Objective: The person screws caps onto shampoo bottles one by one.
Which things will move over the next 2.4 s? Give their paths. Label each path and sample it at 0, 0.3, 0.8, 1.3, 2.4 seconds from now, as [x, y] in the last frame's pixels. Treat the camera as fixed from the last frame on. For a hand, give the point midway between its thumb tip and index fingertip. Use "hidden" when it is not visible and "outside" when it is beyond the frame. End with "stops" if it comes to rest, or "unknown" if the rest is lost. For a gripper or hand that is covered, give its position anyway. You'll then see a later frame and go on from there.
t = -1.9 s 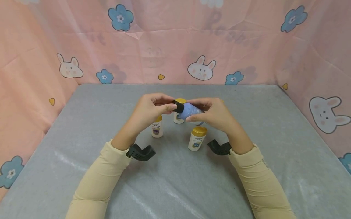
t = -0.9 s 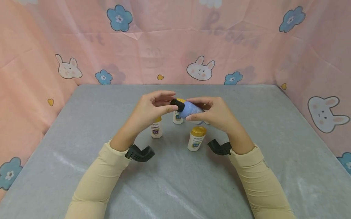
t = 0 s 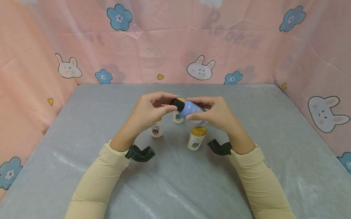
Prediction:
blue bottle with black cap: [189, 109] [189, 110] [188, 109] [188, 110] [160, 95]
left hand: [182, 103] [182, 100] [182, 101] [182, 103] [165, 82]
right hand: [192, 108] [192, 108] [192, 108] [193, 109] [205, 93]

